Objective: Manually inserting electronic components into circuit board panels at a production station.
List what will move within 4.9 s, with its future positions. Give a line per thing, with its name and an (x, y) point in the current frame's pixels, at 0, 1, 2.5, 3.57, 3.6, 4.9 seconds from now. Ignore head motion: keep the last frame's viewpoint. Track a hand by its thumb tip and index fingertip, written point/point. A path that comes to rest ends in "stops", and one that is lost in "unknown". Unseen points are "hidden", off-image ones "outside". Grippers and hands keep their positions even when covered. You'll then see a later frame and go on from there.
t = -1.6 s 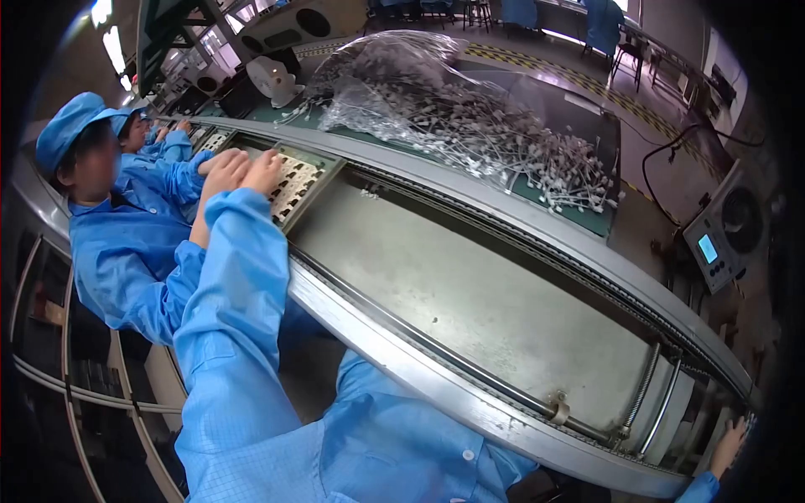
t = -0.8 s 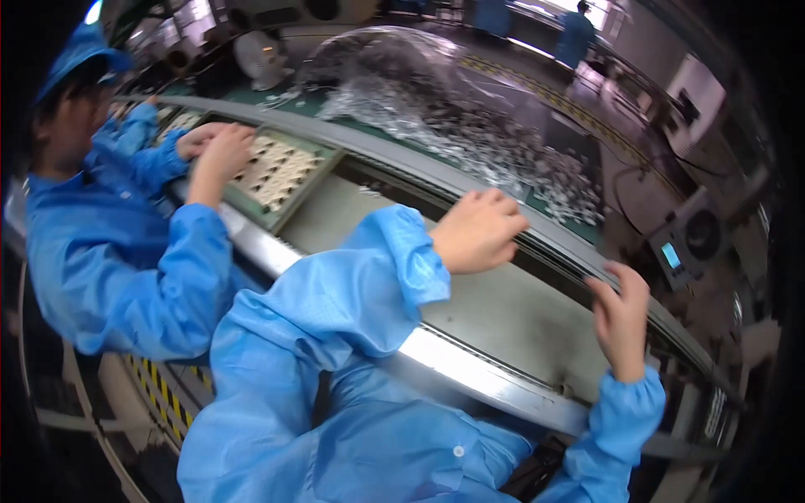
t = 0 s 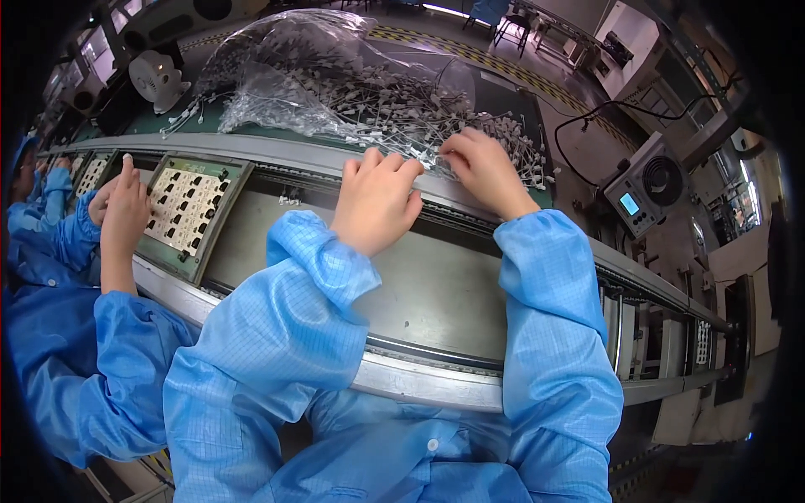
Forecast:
short white connector wire: hidden hidden (267, 151) hidden hidden (462, 194)
short white connector wire: hidden (527, 109) (537, 216) (558, 200) (565, 204) (529, 217)
left hand: (410, 193)/(416, 175) (434, 140)/(434, 135) (266, 155)/(266, 148) (127, 196)/(128, 196) (133, 196)/(134, 196) (440, 230)/(443, 229)
right hand: (449, 152)/(444, 145) (543, 104)/(542, 98) (538, 245)/(534, 233) (551, 242)/(549, 230) (554, 243)/(551, 230) (524, 238)/(525, 233)

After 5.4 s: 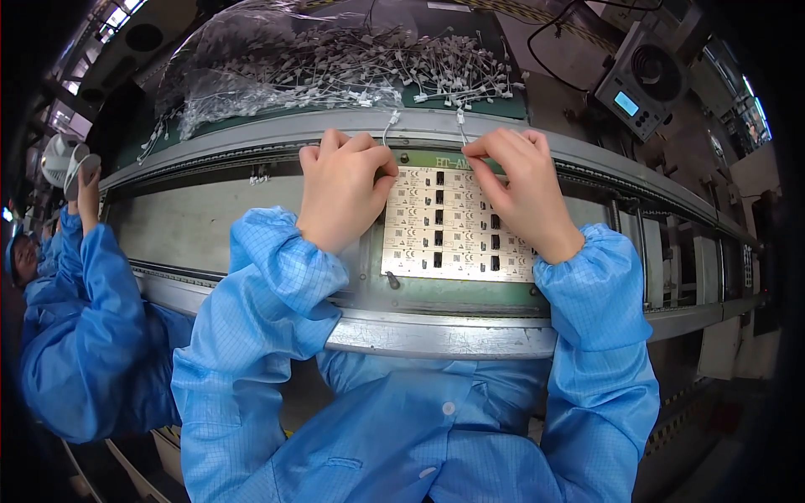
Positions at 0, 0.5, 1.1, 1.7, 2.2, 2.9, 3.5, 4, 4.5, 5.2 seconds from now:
short white connector wire: (387, 130) (396, 135) (404, 133) (409, 139) stops
short white connector wire: (463, 131) (464, 140) (464, 122) (463, 161) (459, 145) (468, 152) stops
short white connector wire: hidden hidden hidden hidden (422, 89) (414, 136) (413, 151) (418, 147) (415, 152) (418, 169)
short white connector wire: hidden hidden hidden hidden hidden hidden (492, 71) (553, 120) (570, 133) (569, 125)
left hand: (384, 179)/(386, 177) (389, 184)/(392, 183) (394, 194)/(401, 191) (479, 87)/(478, 83) (398, 102)/(398, 91) (408, 180)/(403, 174) (400, 192)/(400, 189) (409, 193)/(412, 193) (416, 195)/(418, 191) (418, 230)/(433, 205)
right hand: (477, 164)/(474, 157) (481, 170)/(478, 163) (490, 158)/(487, 150) (478, 188)/(481, 186) (466, 190)/(471, 191) (477, 111)/(476, 102) (499, 55)/(501, 53) (573, 134)/(570, 128) (578, 147)/(578, 142) (573, 158)/(578, 158)

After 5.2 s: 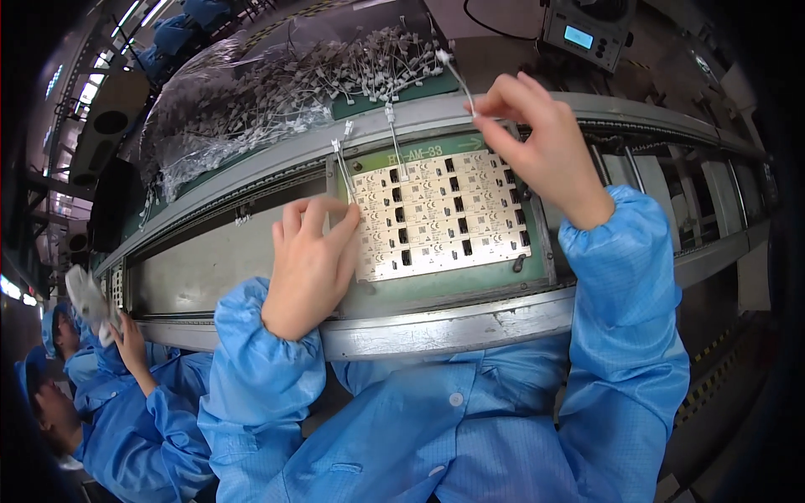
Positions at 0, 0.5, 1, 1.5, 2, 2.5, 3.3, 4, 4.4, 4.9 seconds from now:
short white connector wire: (460, 82) (448, 133) (425, 142) (386, 157) (381, 150) (393, 146) (412, 141) stops
short white connector wire: hidden hidden (343, 84) (315, 166) (324, 186) (339, 188) (348, 186) hidden hidden (362, 190)
short white connector wire: hidden hidden hidden hidden hidden (376, 108) (417, 63) (399, 152) (406, 157) (406, 165)
left hand: (348, 242)/(356, 214) (368, 109)/(376, 96) (334, 83)/(333, 77) (296, 190)/(299, 167) (325, 237)/(325, 234) (346, 241)/(345, 235) (347, 236)/(349, 230) (351, 195)/(350, 182) (365, 127)/(365, 125) (340, 105)/(345, 102)
right hand: (482, 116)/(490, 113) (466, 165)/(472, 161) (465, 170)/(471, 167) (460, 180)/(459, 175) (470, 196)/(461, 183) (375, 109)/(379, 99) (418, 50)/(421, 50) (420, 179)/(424, 172) (419, 199)/(422, 195) (428, 212)/(421, 210)

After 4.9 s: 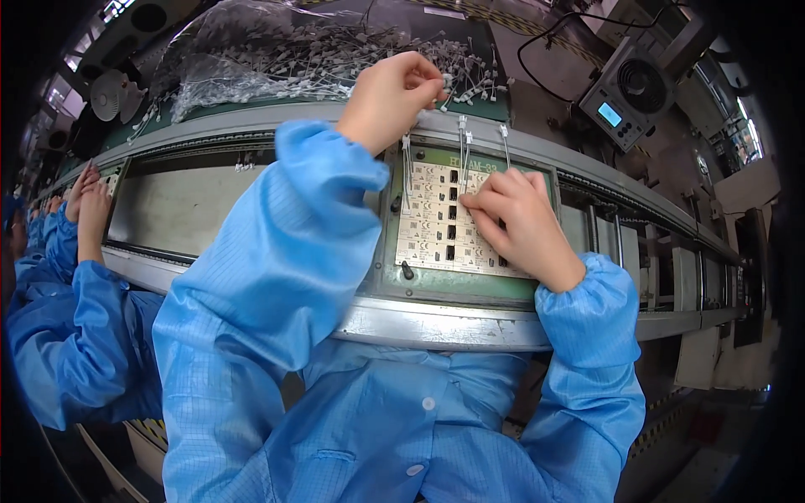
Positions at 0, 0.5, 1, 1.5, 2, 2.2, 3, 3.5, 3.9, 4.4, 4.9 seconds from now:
short white connector wire: (441, 92) (413, 84) (392, 110) (414, 157) (428, 187) (432, 175) (416, 180) (423, 181) (428, 190) stops
short white connector wire: hidden hidden hidden hidden hidden hidden (466, 76) (476, 85) (463, 100) (463, 176) (441, 141)
short white connector wire: hidden hidden hidden hidden hidden hidden (467, 79) (477, 88) (468, 114) (469, 183) (444, 187)
left hand: (439, 84)/(440, 85) (394, 112)/(401, 92) (359, 145)/(368, 136) (389, 188)/(401, 178) (405, 230)/(410, 225) (406, 222)/(413, 217) (404, 229)/(412, 224) (412, 230)/(422, 223) (415, 212)/(414, 195) (462, 193)/(459, 176) (453, 190)/(449, 177)
right hand: (480, 211)/(474, 207) (462, 119)/(453, 111) (437, 94)/(432, 89) (455, 92)/(452, 88) (467, 105)/(460, 95) (468, 105)/(460, 94) (479, 79)/(475, 72) (493, 91)/(489, 83) (493, 122)/(484, 113) (474, 184)/(474, 175) (465, 183)/(468, 175)

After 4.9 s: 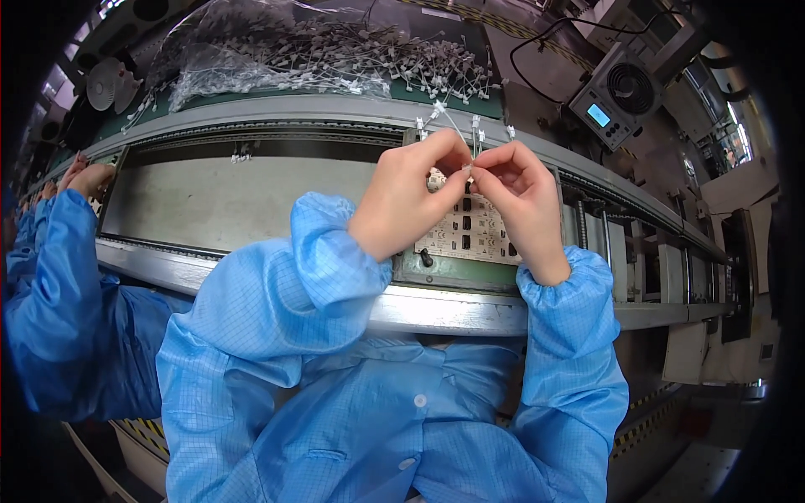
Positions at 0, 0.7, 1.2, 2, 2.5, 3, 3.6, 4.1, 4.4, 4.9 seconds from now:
short white connector wire: (453, 131) (439, 110) (439, 155) (436, 165) (436, 171) (443, 176) (448, 176) (458, 199) stops
short white connector wire: (453, 175) (520, 84) (481, 179) (483, 177) (494, 175) stops
short white connector wire: hidden hidden hidden hidden hidden (484, 62) (521, 66) (576, 147) (541, 162) (532, 166)
left hand: (463, 177)/(460, 165) (443, 161)/(448, 153) (429, 203)/(437, 197) (435, 211)/(436, 204) (423, 229)/(426, 225) (426, 228)/(429, 224) (427, 231)/(435, 225) (446, 125)/(450, 119) (441, 99)/(444, 98) (442, 98)/(443, 96)
right hand: (474, 171)/(476, 164) (550, 136)/(547, 120) (485, 218)/(479, 205) (495, 225)/(485, 215) (484, 89)/(487, 82) (493, 48)/(500, 46) (549, 65)/(552, 66) (591, 177)/(588, 170) (551, 190)/(554, 186) (535, 202)/(539, 199)

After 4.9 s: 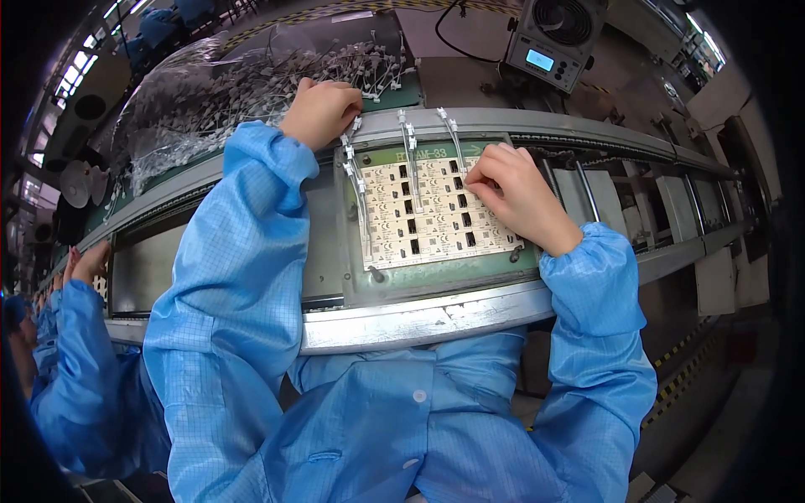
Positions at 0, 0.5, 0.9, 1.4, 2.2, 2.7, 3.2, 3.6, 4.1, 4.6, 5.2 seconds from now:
short white connector wire: (459, 150) (464, 151) hidden hidden hidden hidden hidden hidden hidden hidden (480, 153)
short white connector wire: (365, 96) (352, 72) hidden hidden hidden hidden (428, 191) stops
short white connector wire: hidden hidden hidden hidden hidden hidden hidden hidden (321, 65) (332, 73) (436, 183)
short white connector wire: hidden hidden hidden hidden hidden hidden hidden hidden (367, 72) (357, 63) (479, 87)
left hand: (353, 110)/(354, 107) (339, 127)/(340, 119) (411, 235)/(408, 231) (430, 232)/(428, 225) (433, 243)/(434, 233) (419, 233)/(420, 219) (320, 157)/(329, 145) (332, 92)/(336, 86) (310, 57)/(310, 57) (339, 96)/(343, 85) (445, 230)/(449, 224)
right hand: (475, 188)/(478, 184) (480, 185)/(474, 175) (384, 100)/(385, 94) (400, 91)/(395, 90) (392, 104)/(397, 99) (391, 92)/(388, 85) (394, 96)/(391, 93) (388, 79)/(389, 70) (376, 74)/(370, 67) (364, 57)/(367, 54) (521, 98)/(512, 88)

